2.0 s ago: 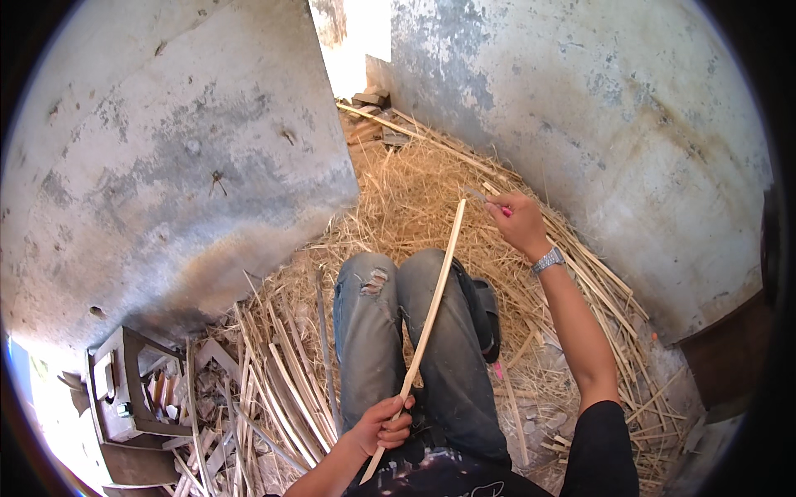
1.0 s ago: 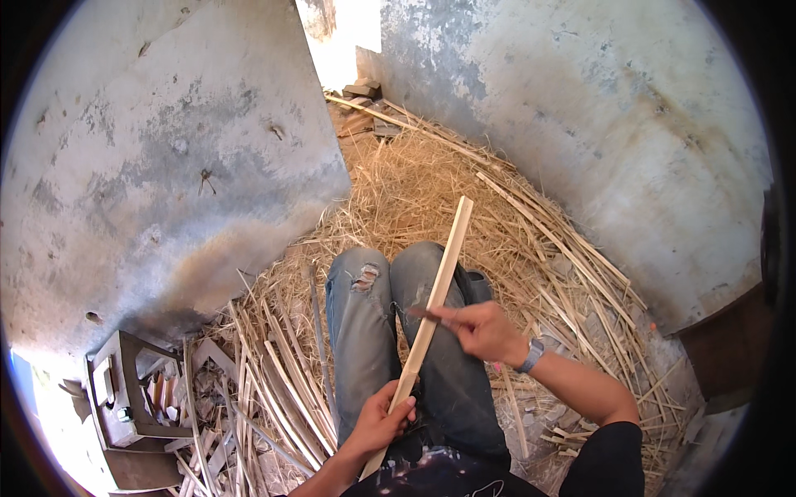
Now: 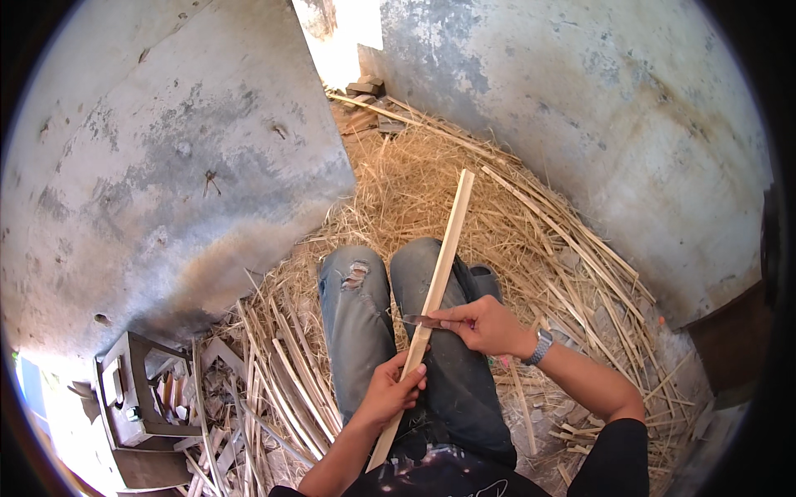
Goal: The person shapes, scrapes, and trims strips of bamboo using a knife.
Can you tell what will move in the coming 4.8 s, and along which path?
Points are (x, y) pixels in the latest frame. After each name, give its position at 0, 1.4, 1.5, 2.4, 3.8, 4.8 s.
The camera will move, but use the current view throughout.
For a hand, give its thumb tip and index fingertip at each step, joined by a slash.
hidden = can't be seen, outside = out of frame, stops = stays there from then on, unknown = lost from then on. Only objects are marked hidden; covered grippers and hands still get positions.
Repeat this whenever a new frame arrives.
small knife with pink handle: (434, 323) (416, 347) (421, 343) (449, 247) (427, 322) (455, 283)
left hand: (426, 368)/(429, 350) (418, 360)/(423, 347) (415, 358)/(422, 347) (412, 382)/(404, 359) (414, 364)/(417, 345) (423, 368)/(420, 347)
right hand: (451, 324)/(433, 312) (420, 354)/(429, 349) (423, 353)/(428, 344) (469, 254)/(455, 235) (447, 327)/(426, 314) (457, 292)/(440, 265)

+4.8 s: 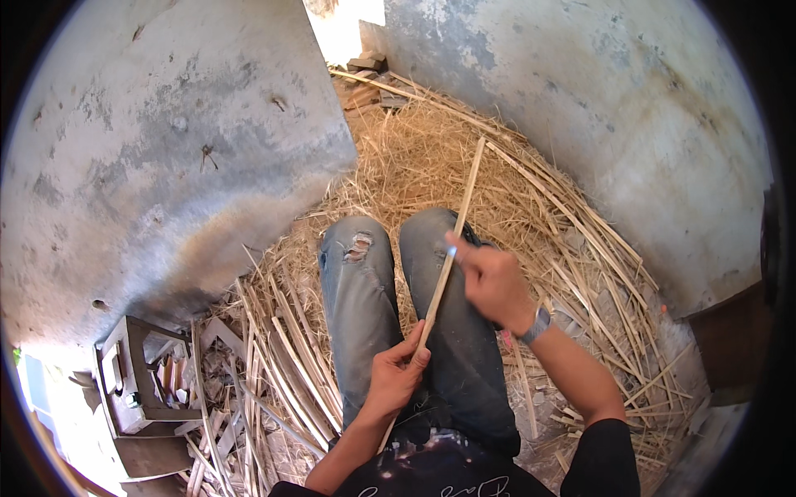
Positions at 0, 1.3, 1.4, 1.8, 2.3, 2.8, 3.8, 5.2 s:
long pale bamboo strip: (437, 296) (416, 302) (417, 302) (410, 321) (409, 331) (412, 327) (414, 324) (410, 337)
small knife with pink handle: (463, 257) (411, 306) (414, 296) (451, 245) (450, 236) (462, 226) (455, 275) (461, 199)
left hand: (428, 347)/(425, 325) (390, 335)/(413, 337) (390, 338)/(413, 340) (387, 368)/(404, 371) (376, 376)/(395, 386) (377, 376)/(398, 383) (384, 369)/(401, 379) (379, 392)/(400, 395)
right hand: (465, 267)/(448, 238) (440, 306)/(415, 284) (442, 301)/(417, 280) (460, 237)/(447, 213) (464, 240)/(448, 223) (476, 228)/(460, 210) (466, 287)/(439, 269) (473, 216)/(447, 207)

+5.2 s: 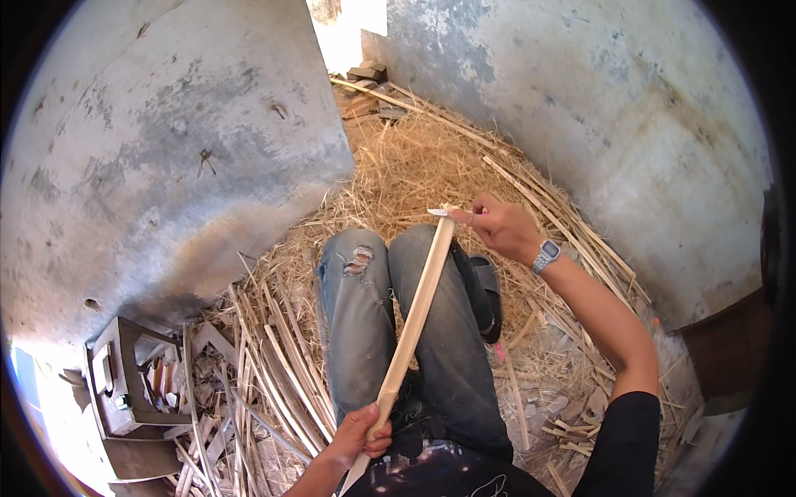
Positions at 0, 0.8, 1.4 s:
small knife with pink handle: (458, 215) (474, 225) (471, 255)
left hand: (373, 404)/(394, 407) (370, 419)/(389, 420) (393, 427)/(385, 407)
right hand: (469, 232)/(444, 223) (487, 230)/(469, 215) (483, 271)/(459, 261)

